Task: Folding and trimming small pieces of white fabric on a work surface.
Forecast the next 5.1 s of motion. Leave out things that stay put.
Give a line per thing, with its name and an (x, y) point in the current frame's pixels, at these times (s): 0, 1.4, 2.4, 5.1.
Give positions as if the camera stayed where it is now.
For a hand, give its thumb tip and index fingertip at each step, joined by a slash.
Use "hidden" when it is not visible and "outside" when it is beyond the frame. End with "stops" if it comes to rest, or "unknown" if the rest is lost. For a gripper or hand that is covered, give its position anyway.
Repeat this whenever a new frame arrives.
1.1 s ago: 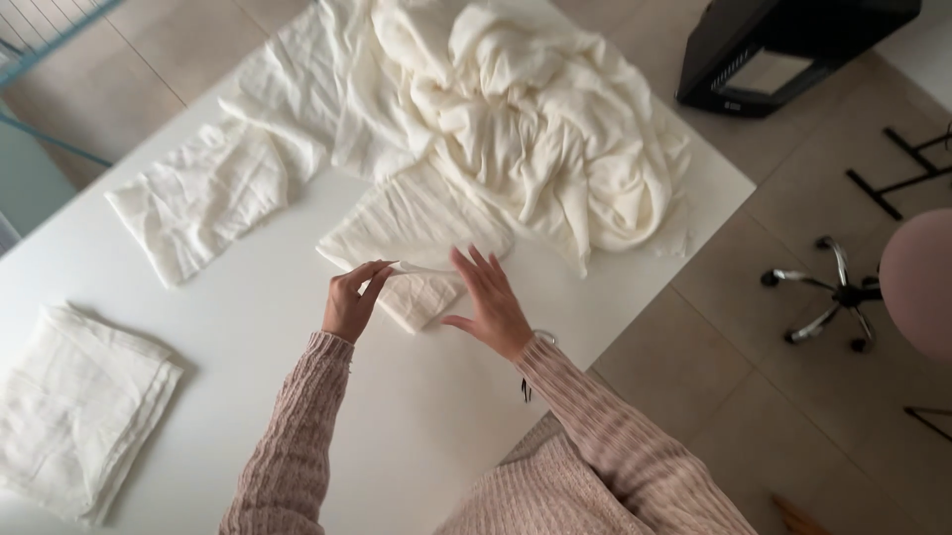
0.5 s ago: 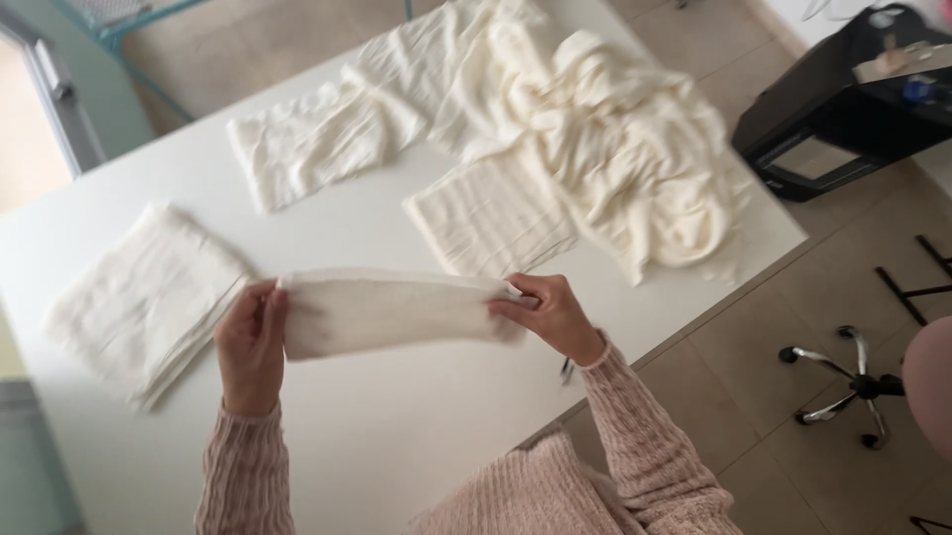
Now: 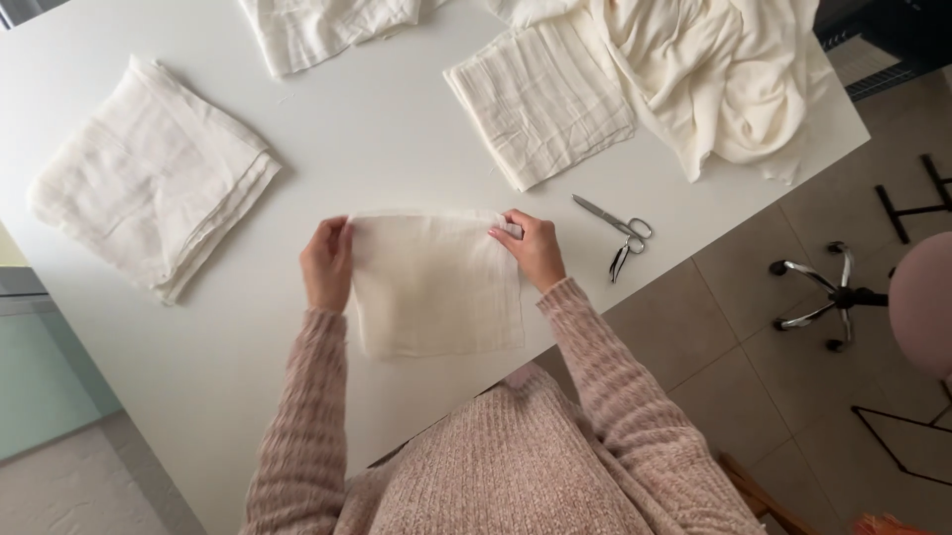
small white fabric square: (436, 282) (403, 264) (409, 265) hidden
left hand: (350, 228)/(350, 222) (354, 323)/(366, 317) (378, 342)/(372, 334) unknown
right hand: (488, 233)/(497, 223) (456, 265)/(456, 271) (484, 299)/(487, 304) unknown

